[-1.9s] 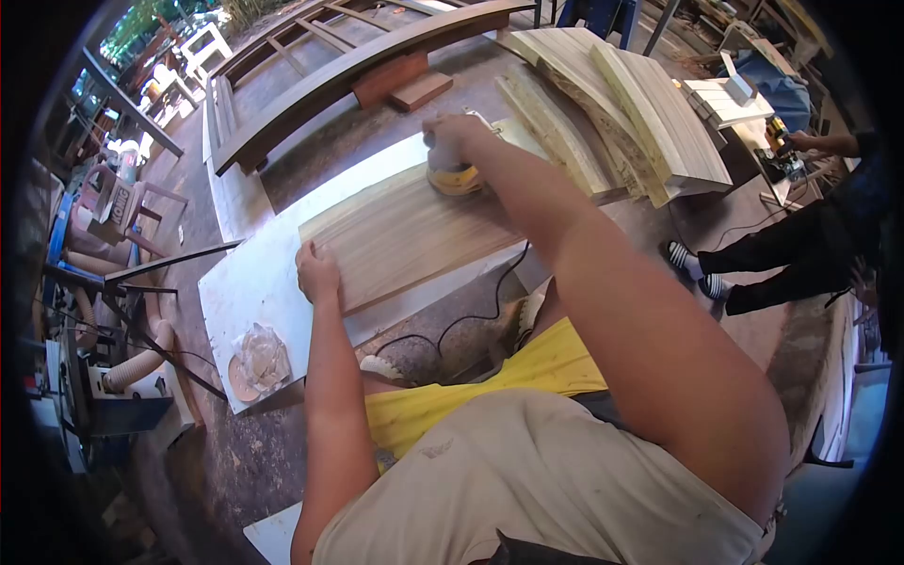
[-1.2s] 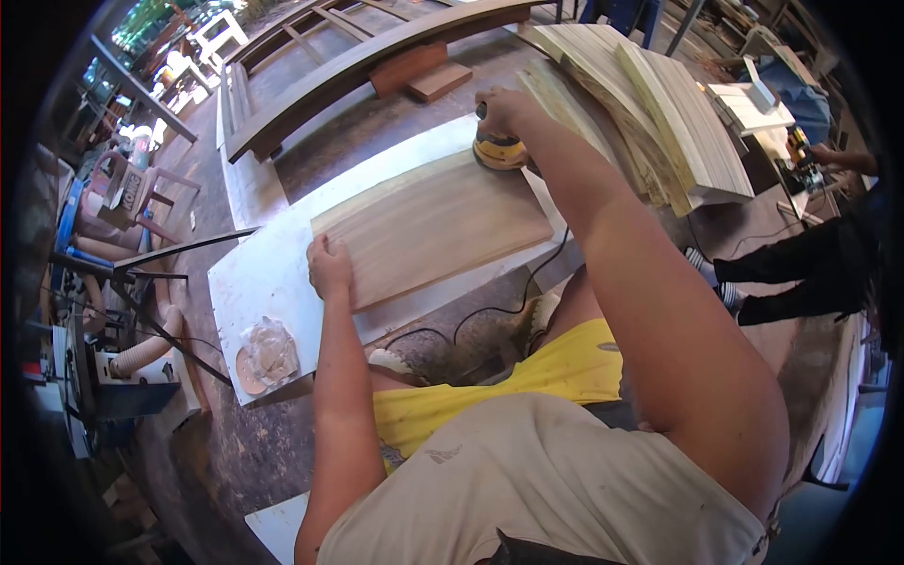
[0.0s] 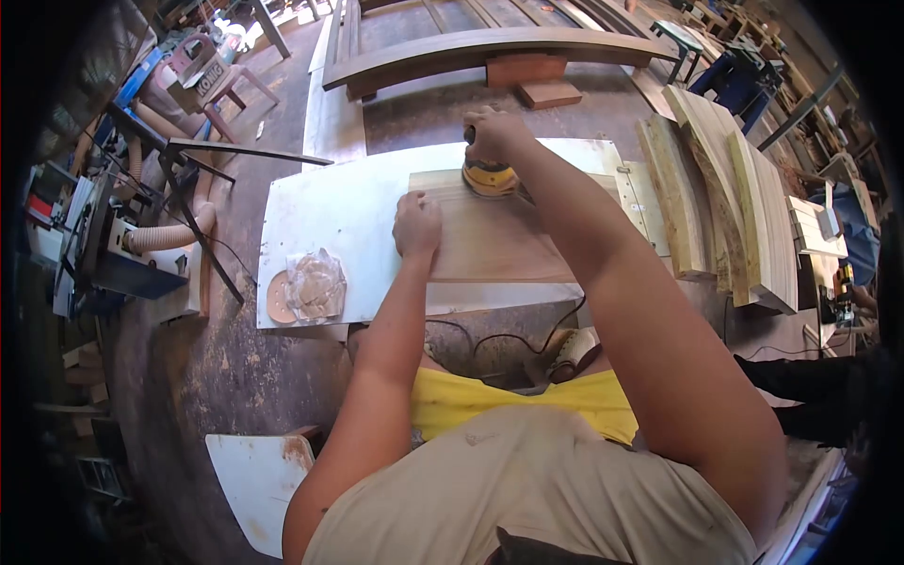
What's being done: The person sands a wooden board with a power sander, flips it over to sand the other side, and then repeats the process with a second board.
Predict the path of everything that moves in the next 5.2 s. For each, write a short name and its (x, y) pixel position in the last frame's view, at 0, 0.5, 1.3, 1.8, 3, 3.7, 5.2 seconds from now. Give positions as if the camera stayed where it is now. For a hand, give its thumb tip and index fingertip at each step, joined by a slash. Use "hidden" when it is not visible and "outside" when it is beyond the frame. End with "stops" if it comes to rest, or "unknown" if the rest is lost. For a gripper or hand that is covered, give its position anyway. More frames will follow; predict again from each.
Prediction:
yellow and black power sander: (490, 164) (426, 174) (434, 202) (487, 199) (527, 204) (539, 202) (527, 204)
left hand: (436, 206)/(422, 196) (439, 192)/(399, 177) (462, 204)/(431, 180) (510, 209)/(474, 181) (550, 221)/(514, 190) (548, 213)/(509, 185) (559, 221)/(522, 189)
right hand: (472, 153)/(471, 132) (405, 164)/(400, 139) (413, 208)/(406, 175) (471, 204)/(463, 168) (509, 209)/(508, 166) (789, 180)/(786, 166) (506, 197)/(514, 165)

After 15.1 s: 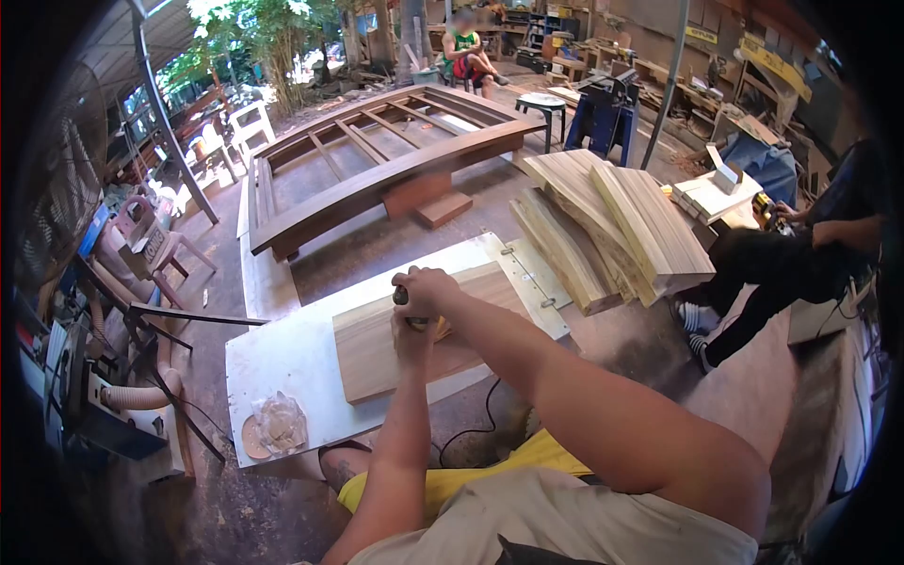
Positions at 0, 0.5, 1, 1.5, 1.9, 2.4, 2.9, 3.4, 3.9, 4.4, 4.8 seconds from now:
left hand: (438, 314)/(407, 305) (438, 314)/(407, 304) (439, 314)/(407, 305) (425, 352)/(392, 325) (399, 362)/(375, 338) (399, 362)/(374, 339) (399, 360)/(375, 338) (387, 358)/(372, 345) stops
right hand: (400, 309)/(398, 282) (399, 314)/(398, 284) (401, 312)/(398, 285) (395, 312)/(394, 275) (497, 165)/(525, 160) (234, 352)/(201, 315) (400, 320)/(395, 292) (397, 309)/(402, 286) (396, 307)/(397, 263) (397, 311)/(392, 275) (398, 310)/(398, 285)

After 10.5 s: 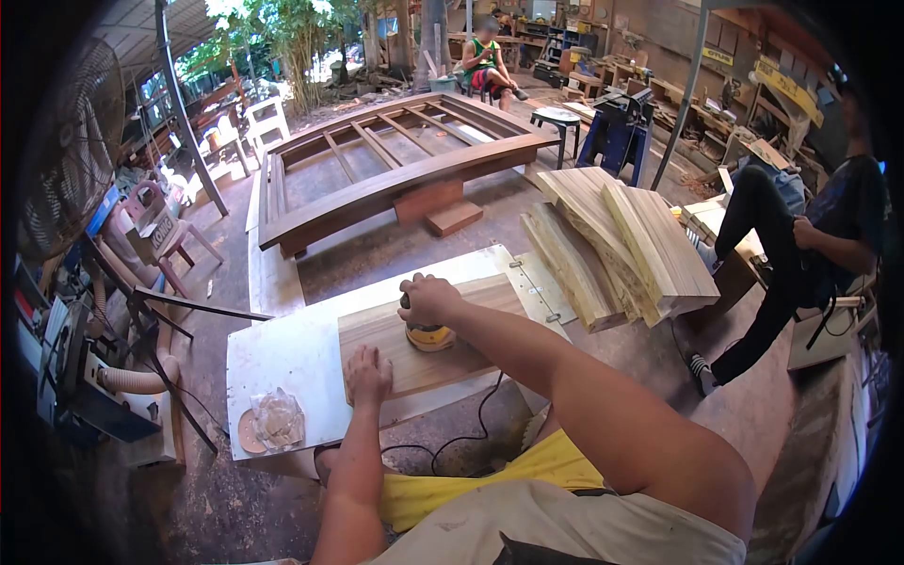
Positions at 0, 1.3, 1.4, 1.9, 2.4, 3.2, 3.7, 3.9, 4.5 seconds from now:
left hand: (386, 361)/(373, 349) (384, 325)/(361, 306) unknown

